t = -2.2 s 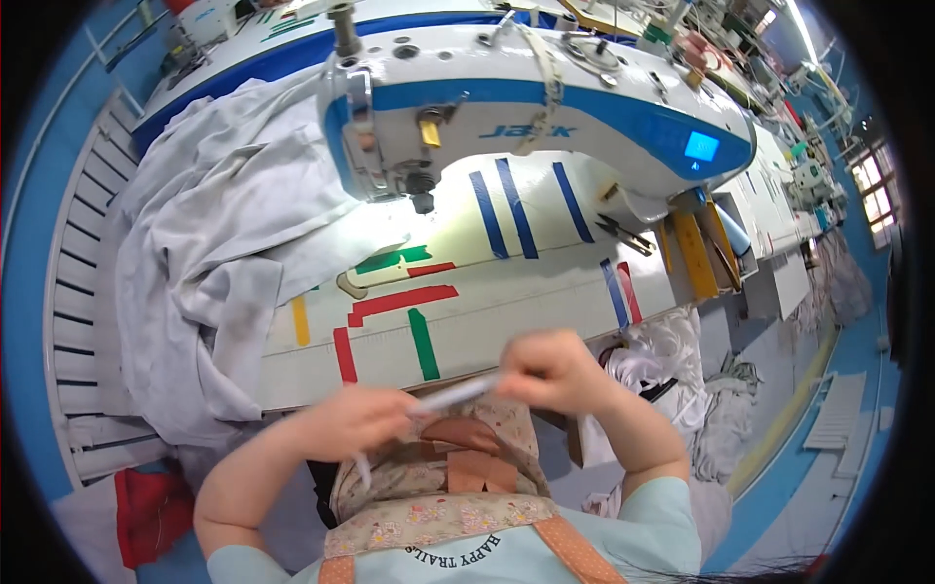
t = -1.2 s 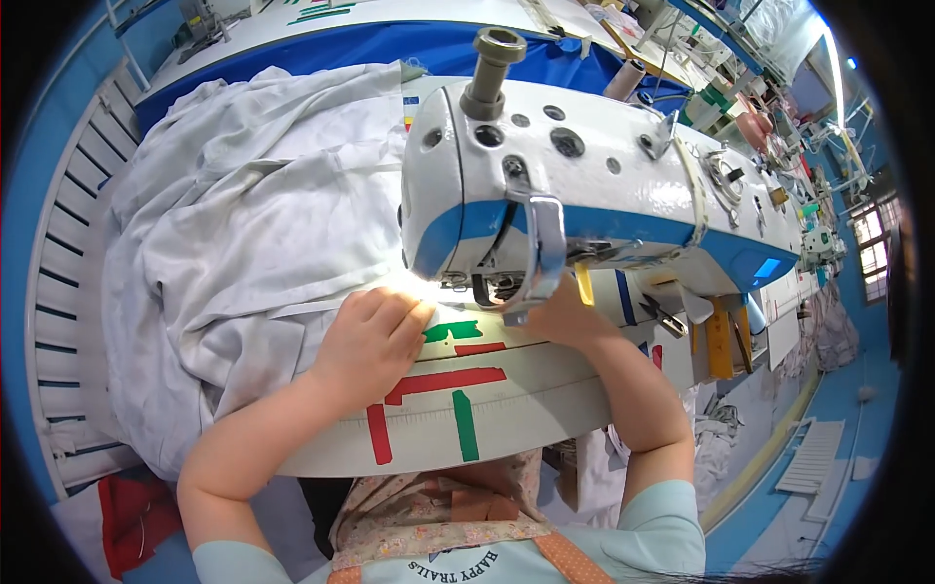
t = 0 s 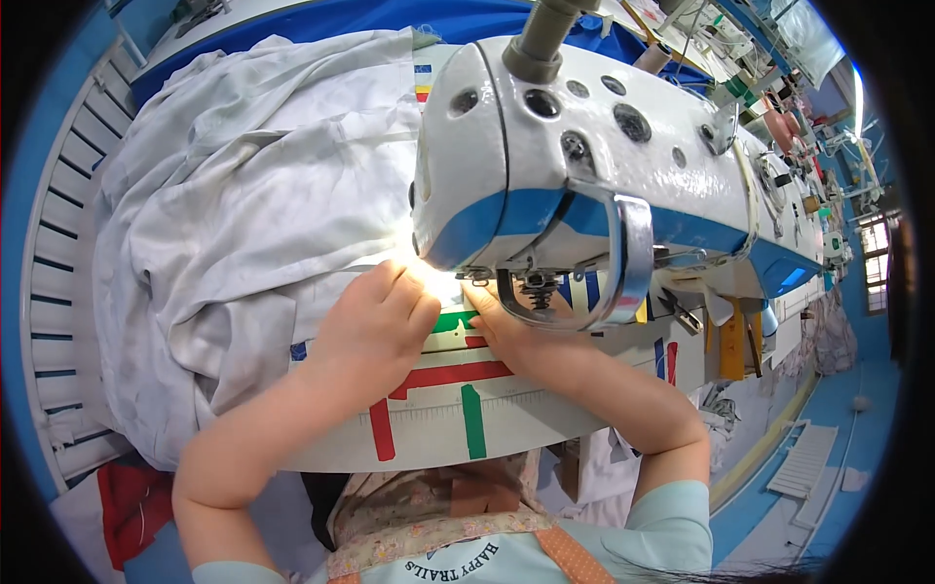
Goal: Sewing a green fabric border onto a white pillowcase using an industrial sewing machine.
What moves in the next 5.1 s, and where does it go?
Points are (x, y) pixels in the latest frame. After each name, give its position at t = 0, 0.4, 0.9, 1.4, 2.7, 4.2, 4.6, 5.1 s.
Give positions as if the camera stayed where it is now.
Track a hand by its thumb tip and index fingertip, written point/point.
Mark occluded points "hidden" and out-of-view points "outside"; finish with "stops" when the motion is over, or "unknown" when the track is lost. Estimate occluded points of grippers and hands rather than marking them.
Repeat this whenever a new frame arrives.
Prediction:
white and green fabric cover: (248, 219) (247, 225) (248, 219) (238, 220) (258, 199) (252, 208) (241, 291) (274, 306)
short white ribbon strip: (449, 293) (446, 291) hidden hidden (452, 294) (419, 296) stops
left hand: (412, 333)/(424, 314) (412, 328)/(425, 308) (413, 323)/(424, 305) (413, 325)/(424, 305) (410, 318)/(434, 288) (283, 298)/(296, 267) (309, 443)/(319, 424) (238, 358)/(235, 314)
right hand: (482, 326)/(492, 309) (475, 341)/(494, 305) (469, 340)/(491, 293) (485, 325)/(507, 270) (509, 300)/(519, 286) (522, 263)/(529, 261) (515, 408)/(500, 398) (388, 465)/(383, 431)

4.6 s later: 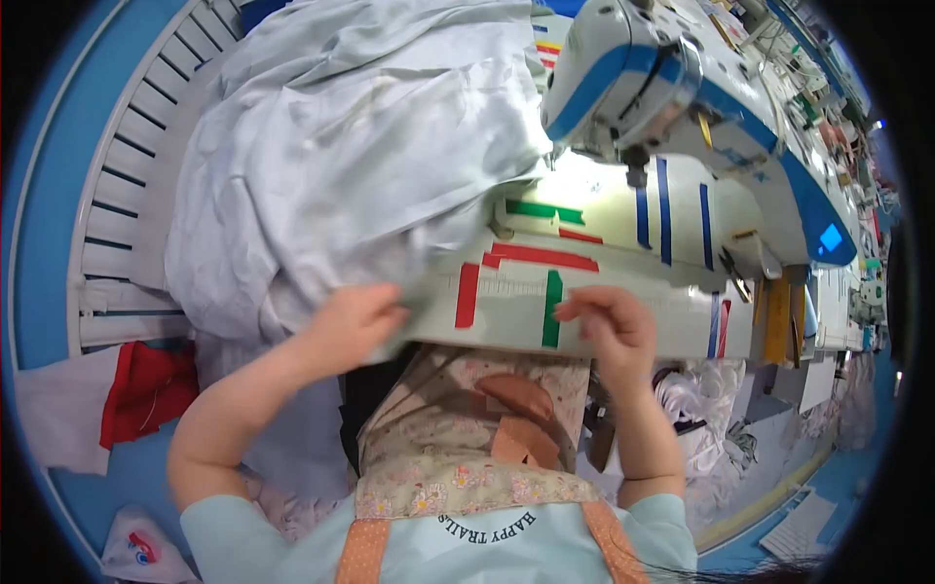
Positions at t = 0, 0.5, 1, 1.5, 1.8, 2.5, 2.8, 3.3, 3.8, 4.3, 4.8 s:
white and green fabric cover: (351, 168) (378, 194) (415, 261) (388, 246) (399, 258) (403, 247) (382, 207) (398, 173) (404, 162) (414, 141) (394, 151)
short white ribbon strip: (516, 203) (516, 203) (516, 203) (516, 203) (516, 203) (516, 203) (516, 203) (493, 164) hidden hidden hidden
left hand: (379, 314)/(393, 300) (343, 207)/(354, 165) (361, 342)/(351, 297) (313, 283)/(299, 238) (313, 285)/(310, 249) (325, 276)/(344, 251) (473, 263)/(501, 242) (443, 181)/(462, 156) (484, 295)/(520, 284) (498, 158)/(515, 139) (497, 82)/(497, 66)
right hand: (589, 309)/(578, 295) (442, 369)/(445, 337) (530, 437)/(526, 422) (516, 455)/(525, 421) (512, 459)/(516, 429) (521, 462)/(519, 459) (524, 423)/(514, 418) (519, 403)/(510, 395) (522, 395)/(521, 385) (542, 326)/(539, 312) (564, 248)/(566, 229)

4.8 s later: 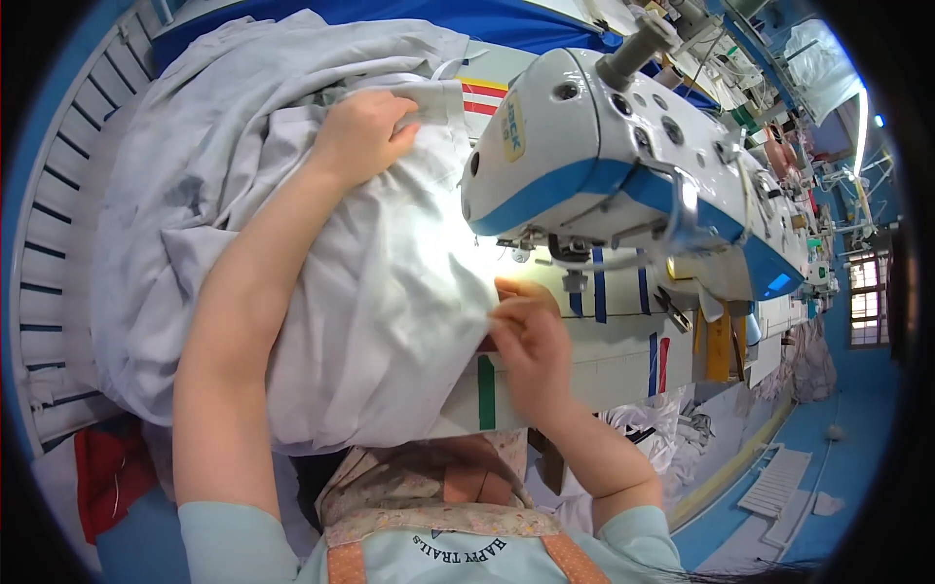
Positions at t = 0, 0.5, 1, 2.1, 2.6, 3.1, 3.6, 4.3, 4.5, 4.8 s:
white and green fabric cover: (299, 234) (207, 313) hidden (99, 551) (124, 576) (136, 529) (143, 512) (142, 462) (185, 364) (170, 530)
left hand: (410, 132)/(411, 113) (252, 482)/(229, 466) (254, 508)/(203, 520) (119, 491)/(98, 495) (192, 540)/(131, 560) (135, 527)/(120, 533) (138, 506)/(138, 505) (160, 462)/(135, 451) unknown
right hand: (493, 324)/(494, 303) (297, 387)/(300, 369) unknown

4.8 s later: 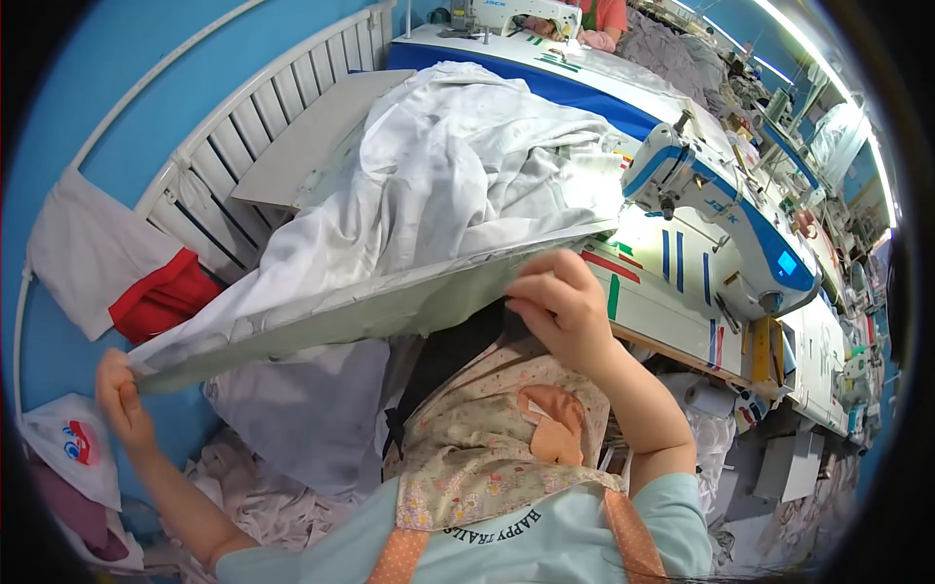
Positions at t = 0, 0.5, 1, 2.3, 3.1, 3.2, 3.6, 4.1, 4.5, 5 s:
white and green fabric cover: (416, 219) (420, 224) (519, 200) (529, 227) (515, 211) (516, 210) (526, 199) (541, 195) (538, 186) (530, 180)
left hand: (123, 380)/(126, 378) (120, 383)/(130, 390) (521, 388)/(543, 358) (487, 274)/(500, 262) (508, 242)/(519, 225) (510, 240)/(520, 222) (530, 208)/(530, 187) (539, 172)/(536, 157) (542, 148)/(536, 135) (517, 153)/(520, 129)
right hand: (510, 310)/(512, 296) (475, 281)/(473, 267) (681, 144)/(668, 125) (567, 421)/(568, 409) (563, 408)/(557, 399) (563, 406)/(557, 396) (571, 385)/(567, 372) (591, 351)/(591, 336) (602, 305)/(601, 289) (625, 269)/(624, 263)

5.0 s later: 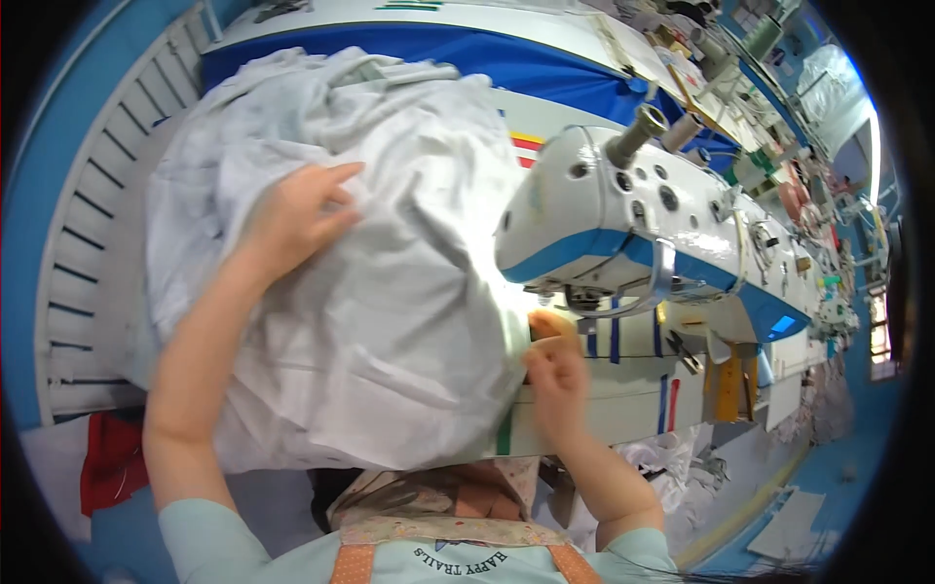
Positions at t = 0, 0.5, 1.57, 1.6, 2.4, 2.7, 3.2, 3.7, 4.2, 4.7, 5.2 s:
white and green fabric cover: (351, 255) (336, 259) (300, 324) (295, 325) (220, 534) (136, 439) (91, 413) (115, 446) (209, 394) (208, 410) (236, 400)
left hand: (331, 199)/(328, 155) (291, 346)/(286, 340) (299, 418)/(280, 371) (304, 416)/(289, 371) outside/(426, 578) (209, 450)/(184, 433) unknown
right hand: (526, 352)/(525, 342) (497, 389)/(529, 343) (427, 497)/(413, 442) (434, 516)/(415, 458) outside/(158, 555) unknown

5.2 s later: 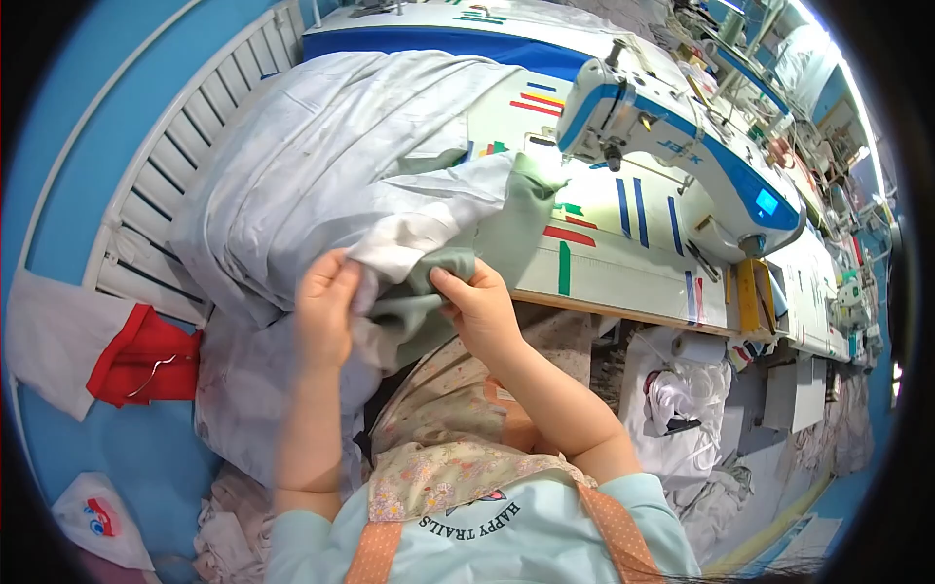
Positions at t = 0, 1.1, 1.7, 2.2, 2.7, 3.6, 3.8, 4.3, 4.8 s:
white and green fabric cover: (365, 197) (434, 279) (421, 276) (428, 233) (423, 206) (424, 204) (430, 198) (441, 185) (451, 186)
left hand: (352, 263)/(364, 255) (520, 532)/(525, 520) (474, 349)/(480, 335) (344, 146)/(340, 138) (382, 224)/(375, 211) (393, 213)/(392, 187) (402, 171)/(402, 152) (424, 115)/(418, 105) (431, 214)/(433, 164)
right hand: (433, 269)/(428, 268) (558, 463)/(552, 433) (552, 464)/(548, 451) (538, 427)/(532, 418) (522, 398)/(516, 390) (523, 395)/(514, 383) (522, 393)/(513, 381) (530, 377)/(522, 363) (532, 368)/(528, 358)

